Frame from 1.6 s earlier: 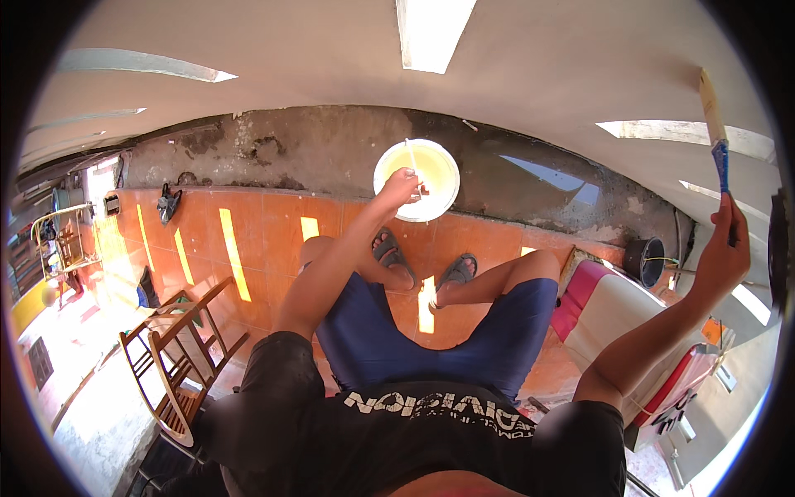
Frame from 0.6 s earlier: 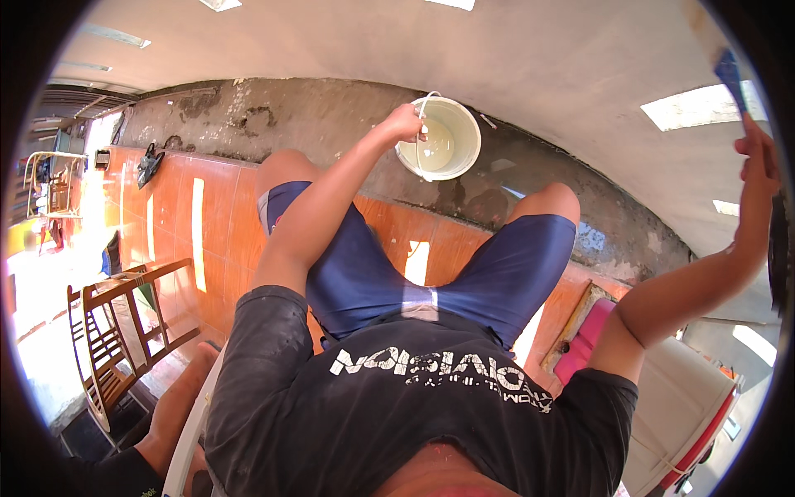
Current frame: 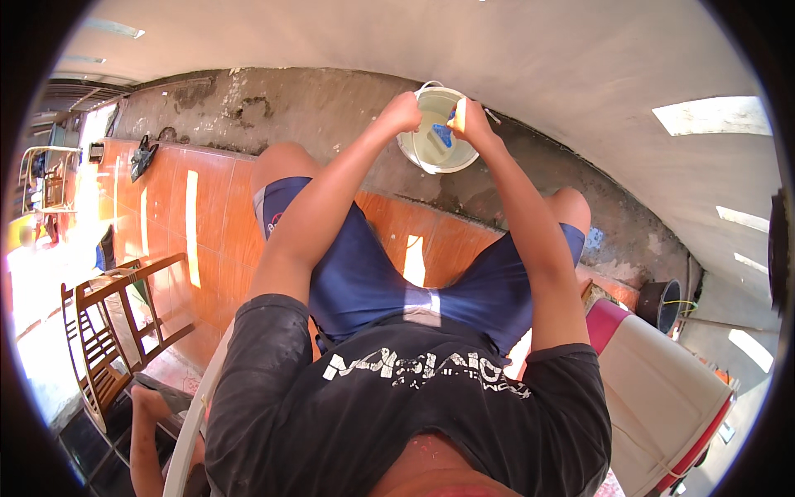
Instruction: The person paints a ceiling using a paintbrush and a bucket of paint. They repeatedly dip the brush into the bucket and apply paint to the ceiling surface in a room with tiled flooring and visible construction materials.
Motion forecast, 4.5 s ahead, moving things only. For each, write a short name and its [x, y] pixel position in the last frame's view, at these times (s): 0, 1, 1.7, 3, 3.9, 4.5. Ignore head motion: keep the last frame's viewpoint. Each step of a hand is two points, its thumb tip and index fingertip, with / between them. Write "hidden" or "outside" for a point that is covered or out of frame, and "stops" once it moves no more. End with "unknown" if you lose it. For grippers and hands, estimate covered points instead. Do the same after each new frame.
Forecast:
blue-handled paintbrush: [443, 132] [441, 134] [462, 137] hidden hidden [677, 108]
left hand: [413, 118]/[411, 112] [412, 119]/[408, 114] [406, 119]/[404, 117] [421, 105]/[426, 108] [425, 105]/[422, 106] [430, 104]/[425, 107]
right hand: [453, 122]/[455, 120] [451, 127]/[451, 123] [490, 142]/[487, 143] unknown

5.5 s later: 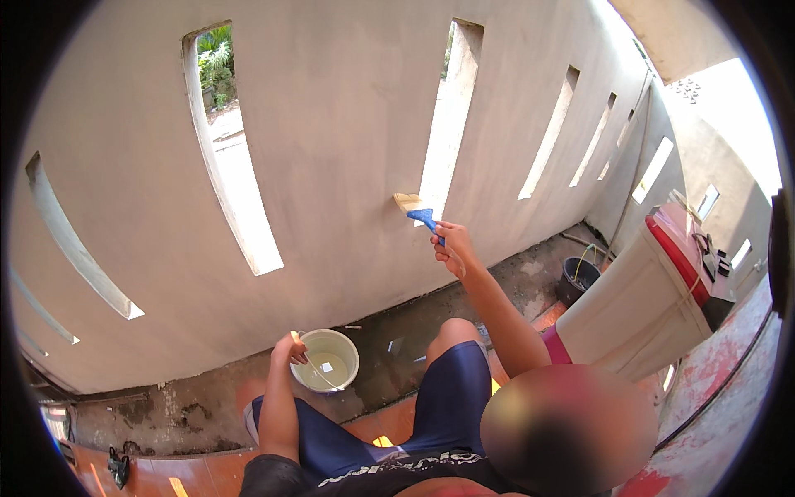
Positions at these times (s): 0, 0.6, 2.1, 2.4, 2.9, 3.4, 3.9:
blue-handled paintbrush: [420, 215] [437, 67] [417, 213] [408, 246] [429, 182] [389, 284] [343, 344]
right hand: [436, 222]/[430, 215] [447, 92]/[447, 82] [432, 233]/[428, 225] [414, 266]/[412, 259] [429, 176]/[422, 178] [400, 293]/[398, 293] [360, 338]/[363, 339]

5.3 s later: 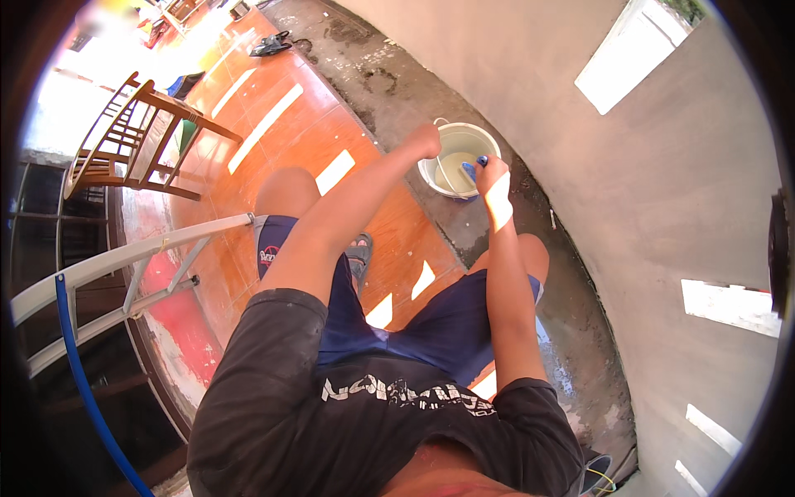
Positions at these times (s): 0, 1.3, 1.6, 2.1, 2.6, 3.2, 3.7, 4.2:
white plastic bucket: [458, 160] [451, 180] stops
blue-handled paintbrush: [471, 170] [462, 174] [430, 184] [442, 170] [463, 175] [466, 179] [452, 177] [460, 177]
left hand: [431, 143]/[431, 141] [436, 152]/[450, 149] [434, 150]/[449, 149] [439, 147]/[452, 148] [441, 140]/[449, 141] [460, 139]/[457, 141] [470, 140]/[465, 142] [470, 140]/[464, 143]
right hand: [476, 164]/[481, 163] [464, 177]/[464, 175] [433, 190]/[434, 191] [445, 177]/[447, 176] [462, 180]/[463, 181] [462, 184]/[465, 184] [446, 181]/[451, 185] [454, 173]/[462, 181]

